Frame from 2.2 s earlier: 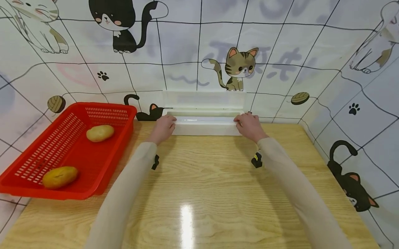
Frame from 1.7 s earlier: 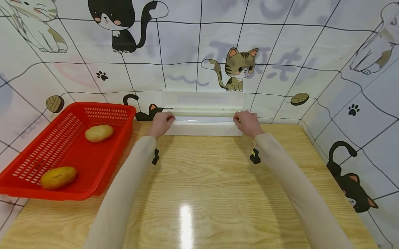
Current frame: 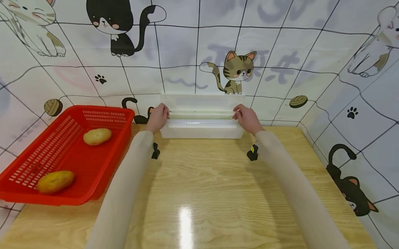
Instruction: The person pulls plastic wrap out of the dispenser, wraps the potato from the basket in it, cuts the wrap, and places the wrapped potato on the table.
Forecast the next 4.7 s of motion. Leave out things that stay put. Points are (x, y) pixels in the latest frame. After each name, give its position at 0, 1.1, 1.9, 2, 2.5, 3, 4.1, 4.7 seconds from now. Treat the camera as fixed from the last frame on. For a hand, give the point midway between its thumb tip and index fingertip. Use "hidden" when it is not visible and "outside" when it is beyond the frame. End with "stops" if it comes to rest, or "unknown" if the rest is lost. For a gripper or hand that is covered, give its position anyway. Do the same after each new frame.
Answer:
clear plastic wrap: (202, 119) (203, 113) (203, 105) (203, 105) (203, 98) (203, 93) (204, 89) (202, 97)
left hand: (170, 111) (168, 93) (166, 78) (165, 75) (163, 61) (161, 49) (157, 39) (152, 63)
right hand: (238, 111) (242, 97) (247, 82) (247, 80) (251, 69) (254, 58) (261, 48) (265, 70)

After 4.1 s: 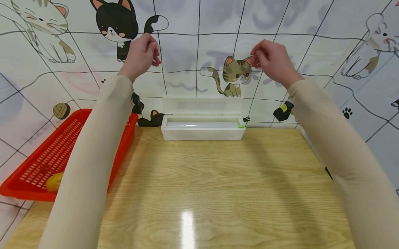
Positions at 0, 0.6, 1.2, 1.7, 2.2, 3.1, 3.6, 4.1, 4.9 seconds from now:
clear plastic wrap: (204, 92) (203, 99) (203, 119) (204, 145) (204, 158) (203, 162) (202, 163) stops
left hand: (161, 46) (156, 68) (154, 108) (160, 161) (164, 192) (159, 202) (157, 208) (154, 207) (137, 153)
right hand: (256, 53) (260, 73) (262, 111) (258, 159) (250, 189) (245, 201) stops

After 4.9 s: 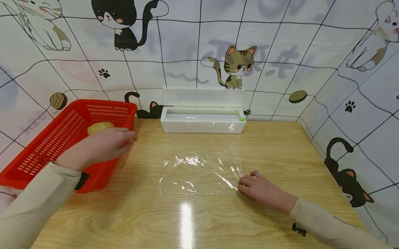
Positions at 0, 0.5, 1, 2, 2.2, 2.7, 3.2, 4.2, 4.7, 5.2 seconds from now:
clear plastic wrap: (201, 159) (201, 160) (201, 160) (201, 160) (201, 160) (201, 160) (201, 160) (202, 157) (202, 156) (211, 156)
pale yellow potato: (101, 128) (101, 128) (101, 130) (99, 134) (99, 135) (100, 122) (114, 112) (174, 140) (188, 149) (199, 154)
left hand: (136, 145) (112, 116) (105, 125) unknown

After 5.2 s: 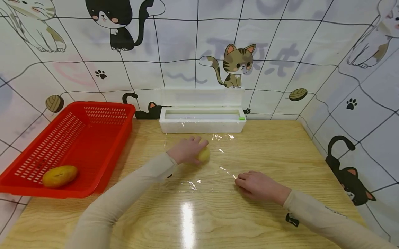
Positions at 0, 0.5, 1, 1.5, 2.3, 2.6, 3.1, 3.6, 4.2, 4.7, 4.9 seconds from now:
clear plastic wrap: (211, 157) (215, 154) (215, 154) (214, 152) (203, 154) (202, 153) (202, 151) stops
left hand: (206, 156) (211, 160) (211, 162) (211, 162) (183, 167) (176, 187) (165, 188) (161, 182) (160, 172) (162, 161) (162, 159)
right hand: (243, 188) (242, 188) (243, 189) (241, 188) (244, 183) (243, 177) (244, 172) (245, 171) (246, 164) (244, 155) (243, 153)

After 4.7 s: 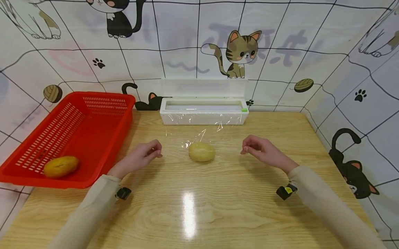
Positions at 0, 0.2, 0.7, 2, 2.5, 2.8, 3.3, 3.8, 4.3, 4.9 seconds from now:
left hand: (163, 154) (163, 152) (166, 148) (169, 148) (172, 146) (174, 149) (173, 150) (173, 150) (174, 153) (180, 154)
right hand: (247, 149) (245, 146) (243, 145) (238, 146) (237, 146) (233, 148) (234, 149) (233, 149) (233, 153) (223, 154)

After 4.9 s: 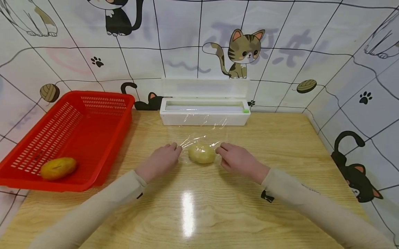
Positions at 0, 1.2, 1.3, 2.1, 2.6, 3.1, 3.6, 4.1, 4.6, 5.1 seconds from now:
clear plastic wrap: (203, 141) (203, 135) (203, 135) (203, 131) (202, 129) (202, 128) (203, 128) (205, 129) (207, 129) (203, 128)
pale yellow potato: (202, 154) (202, 144) (202, 143) (202, 137) (201, 134) (201, 133) stops
left hand: (180, 156) (197, 144) (197, 145) (200, 135) (198, 132) stops
right hand: (224, 156) (211, 148) (211, 145) (209, 134) (209, 133) (214, 130) (212, 131) (221, 134) (230, 129) (214, 128)

